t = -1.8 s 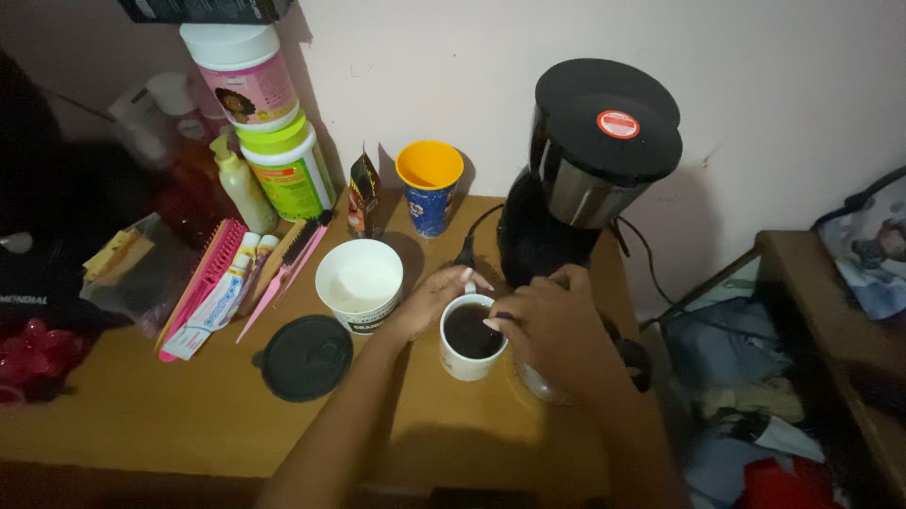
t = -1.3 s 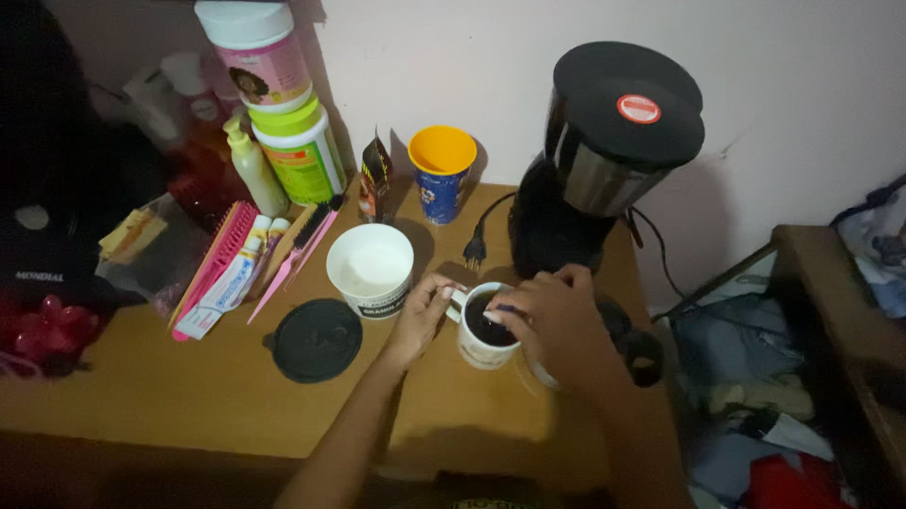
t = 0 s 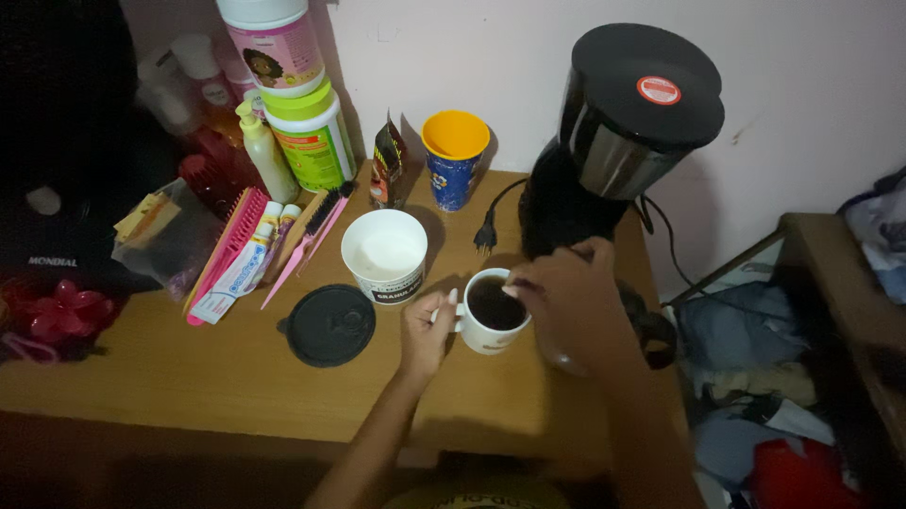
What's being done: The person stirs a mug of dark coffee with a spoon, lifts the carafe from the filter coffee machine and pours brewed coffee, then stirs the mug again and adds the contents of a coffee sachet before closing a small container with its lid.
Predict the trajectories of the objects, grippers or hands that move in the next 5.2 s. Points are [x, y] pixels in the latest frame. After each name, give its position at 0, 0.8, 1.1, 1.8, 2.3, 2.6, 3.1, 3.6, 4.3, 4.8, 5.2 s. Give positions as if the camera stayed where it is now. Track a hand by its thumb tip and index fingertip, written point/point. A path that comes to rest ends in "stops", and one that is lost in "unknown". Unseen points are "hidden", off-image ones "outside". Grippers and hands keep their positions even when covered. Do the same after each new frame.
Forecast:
blue-handled spoon: [515, 288] [515, 297] [518, 304] [523, 300] [508, 284] [516, 297] [510, 281] [497, 299] [505, 302] [501, 282] [501, 304]
left hand: [454, 296]/[451, 323] [457, 297]/[454, 324] [457, 296]/[458, 323] [457, 301]/[456, 328] [456, 305]/[453, 332] [456, 307]/[456, 331] [465, 293]/[470, 273] [497, 292]/[494, 275] [520, 290]/[509, 278] [507, 279]/[498, 271] [512, 291]/[501, 282]
right hand: [514, 291]/[516, 285] [515, 296]/[509, 292] [509, 311]/[510, 309] [517, 305]/[521, 304] [508, 291]/[501, 281] [506, 306]/[509, 301] [506, 285]/[503, 278] [493, 304]/[493, 306] [519, 302]/[519, 292] [510, 284]/[505, 278] [506, 300]/[507, 293]

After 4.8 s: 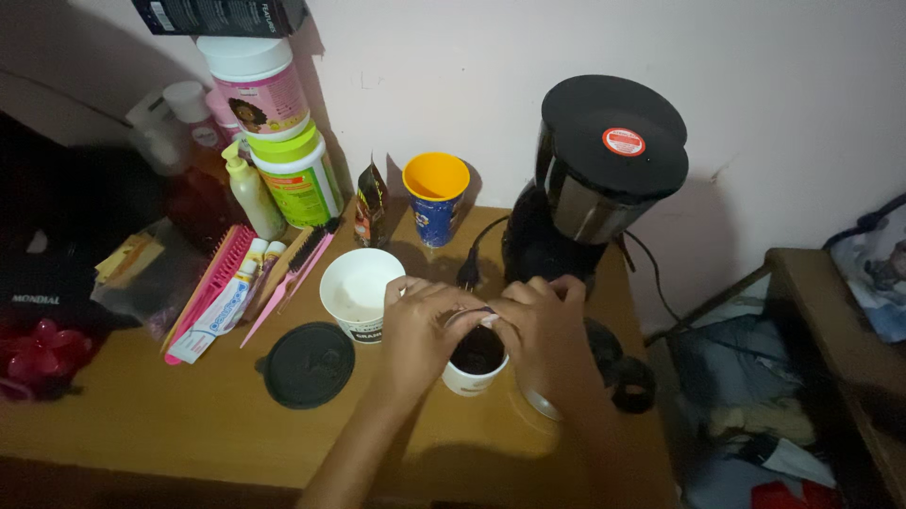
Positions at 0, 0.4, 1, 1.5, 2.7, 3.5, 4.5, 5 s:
blue-handled spoon: [483, 320] [483, 342] [488, 322] [477, 327] [488, 317] [484, 318] [492, 339] [484, 323]

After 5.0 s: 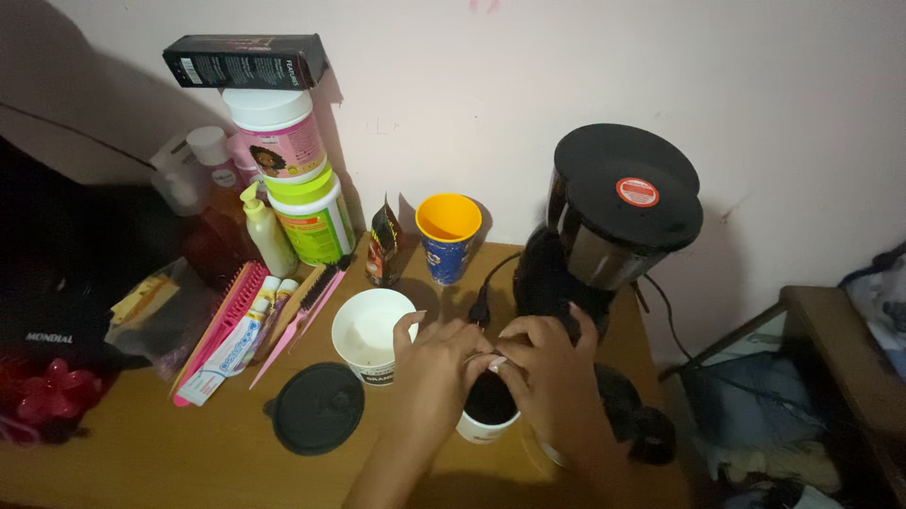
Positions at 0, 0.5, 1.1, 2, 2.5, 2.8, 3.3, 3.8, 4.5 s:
blue-handled spoon: [495, 363] [496, 383] [503, 380] [503, 383] [499, 361] [504, 378] [498, 359] [496, 388] [504, 385]
left hand: [495, 358]/[485, 354] [500, 371]/[489, 366] [509, 371]/[493, 367] [514, 367]/[498, 364] [499, 359]/[489, 357] [509, 364]/[495, 362] [497, 358]/[490, 354] [502, 372]/[493, 365] [514, 369]/[500, 364]
right hand: [496, 367]/[499, 352] [496, 385]/[495, 368] [508, 377]/[506, 356] [507, 371]/[512, 369] [496, 364]/[497, 350] [505, 368]/[512, 372] [498, 366]/[498, 352] [500, 380]/[501, 378] [509, 372]/[512, 373]

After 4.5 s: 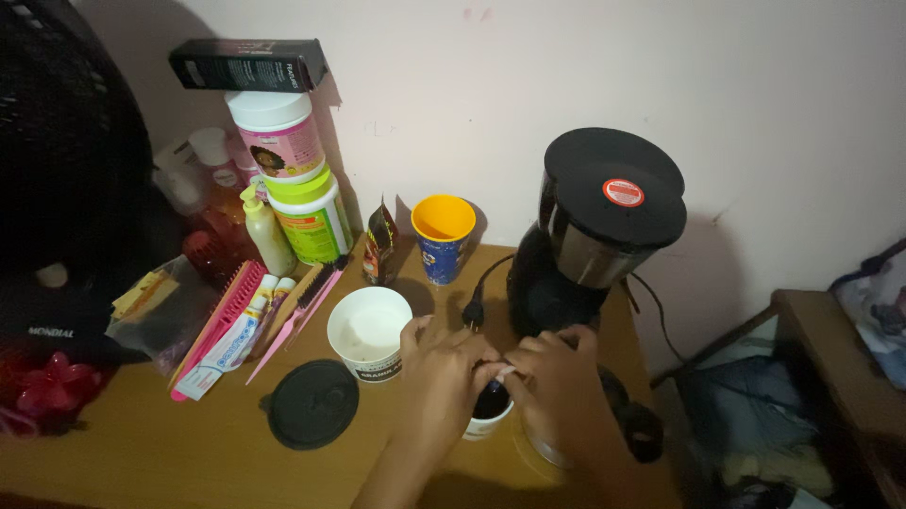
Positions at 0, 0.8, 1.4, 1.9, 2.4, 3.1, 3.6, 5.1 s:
white coffee mug: [487, 409] [487, 409] [487, 409] [487, 409] [487, 409] [487, 409] [487, 409] [476, 394]
blue-handled spoon: [497, 383] [498, 367] [490, 358] [493, 381] [492, 352] [489, 351] [490, 380] [501, 370]
left hand: [506, 367]/[493, 363] [503, 363]/[490, 358] [488, 362]/[481, 356] [496, 371]/[485, 367] [499, 361]/[484, 358] [491, 348]/[475, 343] [504, 367]/[486, 355] [431, 362]/[444, 351]
right hand: [502, 371]/[505, 372] [499, 368]/[502, 361] [488, 370]/[494, 366] [496, 382]/[500, 378] [496, 361]/[502, 359] [492, 357]/[490, 343] [494, 377]/[501, 367] [496, 374]/[514, 378]

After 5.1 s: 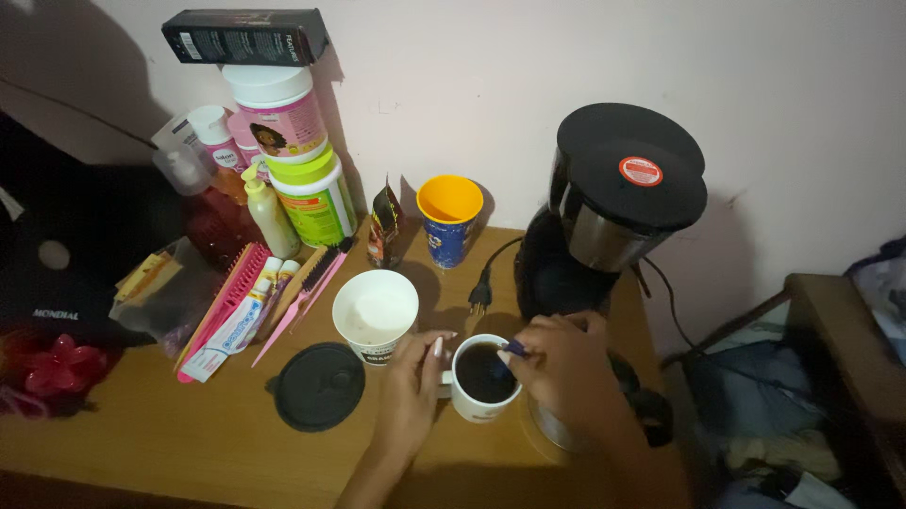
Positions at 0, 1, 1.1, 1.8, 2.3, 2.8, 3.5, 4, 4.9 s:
blue-handled spoon: [508, 355] [521, 336] [531, 345] [502, 350] [500, 339] [507, 345] stops
left hand: [437, 347]/[450, 335] [437, 356]/[442, 379] [438, 357]/[440, 383] [433, 357]/[437, 383] [437, 356]/[442, 353] [446, 336]/[457, 318] [485, 260]/[484, 234] [560, 397]/[582, 346] [606, 460]/[615, 414]
right hand: [503, 358]/[521, 363] [568, 341]/[566, 325] [550, 351]/[542, 336] [503, 357]/[505, 348] [506, 346]/[503, 338] [506, 349]/[508, 336] [550, 338]/[547, 319] [650, 380]/[641, 392] [639, 413]/[631, 426]

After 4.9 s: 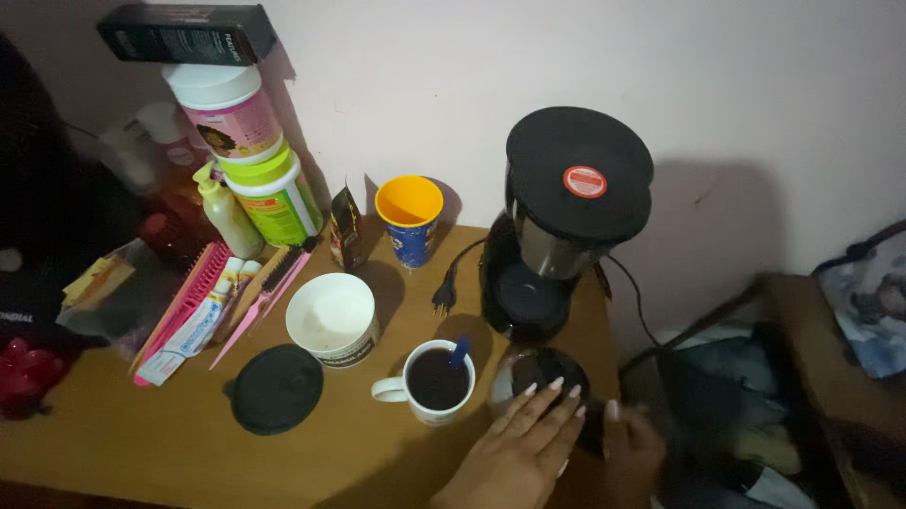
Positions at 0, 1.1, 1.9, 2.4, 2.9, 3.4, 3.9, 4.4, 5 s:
glass carafe with black lid: [541, 393] [471, 257] [511, 291] [694, 402] [694, 449] [661, 421] [680, 429] [662, 425] [650, 411]
blue cup with yellow inside: [409, 221] [420, 222] [426, 217] [521, 365] [570, 435] [545, 408] stops
left hand: [565, 459]/[576, 414] [427, 212]/[450, 164] [446, 252]/[448, 133] [541, 396]/[553, 216] [565, 451]/[588, 334] [552, 449]/[573, 325] [557, 441]/[603, 364] [504, 437]/[572, 338] [497, 434]/[547, 318]
right hand: [610, 408]/[603, 420] [534, 266]/[549, 278] [602, 312]/[611, 328] [803, 417]/[792, 404] [760, 446]/[767, 453] [696, 408]/[723, 420] [665, 390]/[704, 383] [617, 367]/[695, 371] [591, 368]/[636, 346]

